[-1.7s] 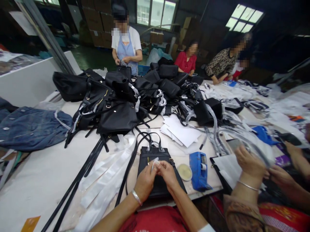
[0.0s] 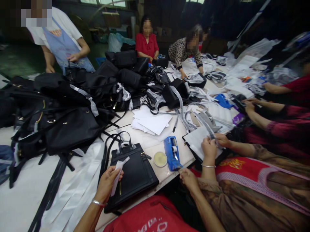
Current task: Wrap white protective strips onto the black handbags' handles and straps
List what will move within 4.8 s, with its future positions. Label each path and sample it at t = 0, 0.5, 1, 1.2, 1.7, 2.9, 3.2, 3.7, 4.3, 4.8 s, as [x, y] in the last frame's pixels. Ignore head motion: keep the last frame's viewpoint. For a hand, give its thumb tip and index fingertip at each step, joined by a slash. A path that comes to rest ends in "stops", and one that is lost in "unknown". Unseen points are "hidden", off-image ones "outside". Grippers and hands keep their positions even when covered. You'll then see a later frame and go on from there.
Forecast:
white protective foam sheet: [117, 175] [113, 172] [109, 168] [111, 167] [107, 173] [110, 176] [104, 177] [102, 179] [106, 178] [110, 176]
left hand: [121, 169]/[121, 170] [116, 168]/[117, 171] [111, 167]/[114, 169] [112, 166]/[115, 167] [107, 161]/[112, 163] [108, 174]/[113, 176] [104, 176]/[109, 176] [97, 180]/[107, 176] [109, 177]/[112, 176] [113, 177]/[115, 177]
right hand: [181, 173]/[183, 178] [129, 168]/[128, 170] [115, 165]/[113, 169] [118, 163]/[113, 163] [114, 160]/[114, 159] [111, 164]/[111, 160] [113, 165]/[115, 159] [108, 181]/[109, 178] [116, 193]/[113, 178] [178, 160]/[179, 165]

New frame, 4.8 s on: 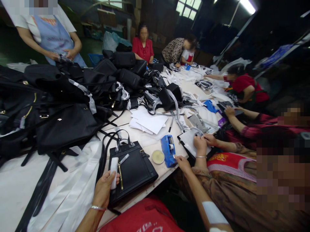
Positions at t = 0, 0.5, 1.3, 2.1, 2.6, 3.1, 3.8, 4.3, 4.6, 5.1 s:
left hand: [117, 173]/[118, 173] [117, 173]/[118, 173] [114, 172]/[115, 173] [114, 175]/[113, 170] [108, 166]/[113, 169] [109, 165]/[113, 169] [116, 169]/[113, 176] [115, 171]/[112, 178] [107, 165]/[107, 167] [130, 142]/[134, 144]
right hand: [176, 156]/[177, 161] [178, 161]/[179, 165] [163, 168]/[162, 169] [115, 173]/[114, 173] [114, 167]/[114, 162] [112, 171]/[116, 165] [141, 153]/[142, 150] [150, 143]/[147, 143] [151, 140]/[149, 139] [150, 140]/[148, 142]

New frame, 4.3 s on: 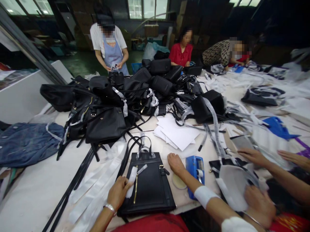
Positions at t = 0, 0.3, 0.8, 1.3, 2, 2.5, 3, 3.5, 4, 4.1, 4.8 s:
white protective foam sheet: hidden [168, 156] [161, 158] [152, 167] [159, 168] [170, 177] [170, 176] [171, 176] [170, 173] [171, 172] [173, 172]
left hand: [131, 182]/[128, 187] [126, 174]/[125, 174] [150, 156]/[154, 159] [154, 165]/[154, 163] [160, 166]/[161, 164] [171, 173]/[172, 168] [172, 171]/[174, 167] [175, 169]/[174, 167] [174, 168]/[175, 168] [175, 168]/[176, 168] [175, 171]/[177, 173]
right hand: [172, 161]/[169, 159] [174, 158]/[171, 155] [173, 161]/[169, 162] [166, 168]/[166, 159] [170, 163]/[168, 162] [174, 163]/[172, 163] [175, 164]/[173, 163] [177, 163]/[174, 160] [174, 166]/[170, 167] [174, 165]/[171, 167] [177, 167]/[176, 170]

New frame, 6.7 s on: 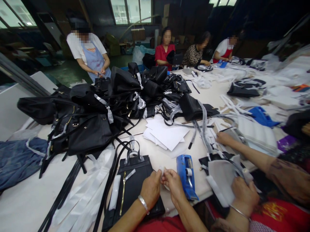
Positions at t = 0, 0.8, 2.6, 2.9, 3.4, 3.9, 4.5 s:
black handbag with gold zipper: [134, 192] [140, 190] [133, 197] [132, 195] [131, 194] [131, 189] [132, 192]
white protective foam sheet: [162, 173] [158, 185] [151, 187] [152, 186] [154, 182] [151, 184] [158, 179]
left hand: [158, 180]/[163, 173] [161, 176]/[161, 179] [154, 181]/[154, 185] [154, 181]/[154, 184] [156, 182]/[154, 183] [153, 175]/[156, 177] [159, 179]/[157, 166]

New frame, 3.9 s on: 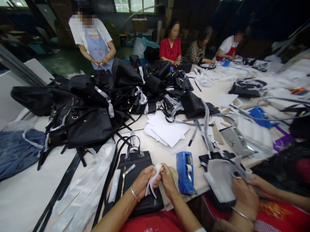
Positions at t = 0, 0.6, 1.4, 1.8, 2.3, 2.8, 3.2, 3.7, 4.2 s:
black handbag with gold zipper: [134, 183] [135, 186] [133, 190] stops
white protective foam sheet: [154, 179] [161, 174] [152, 179] [151, 180] [152, 179] [154, 178] stops
left hand: [156, 170]/[159, 172] [162, 174]/[159, 162] [153, 179]/[156, 181] [151, 182]/[155, 184] [151, 183]/[155, 183] [159, 195]/[157, 176] [157, 193]/[156, 178] [158, 195]/[156, 178] [157, 189]/[158, 178]
right hand: [161, 168]/[159, 169] [165, 170]/[164, 173] [161, 181]/[160, 180] [157, 194]/[154, 186] [159, 191]/[157, 187] [159, 186]/[159, 186] [160, 186]/[160, 186] [160, 187]/[159, 186] [160, 191]/[158, 189]

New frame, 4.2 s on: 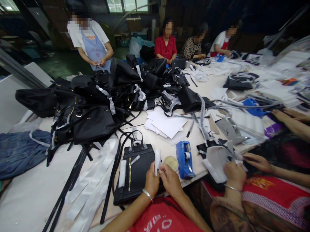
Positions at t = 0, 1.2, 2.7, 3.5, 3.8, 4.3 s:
white protective foam sheet: [157, 162] [159, 164] [160, 166] [159, 167] [160, 167] [163, 167]
left hand: [160, 171]/[160, 162] [153, 164]/[157, 167] [163, 168]/[162, 167] [163, 168]/[162, 164] [163, 168]/[159, 156] [166, 168]/[165, 172]
right hand: [162, 172]/[160, 171] [160, 168]/[161, 168] [163, 166]/[163, 164] [161, 164]/[163, 160] [162, 164]/[161, 165] [165, 166]/[165, 167]

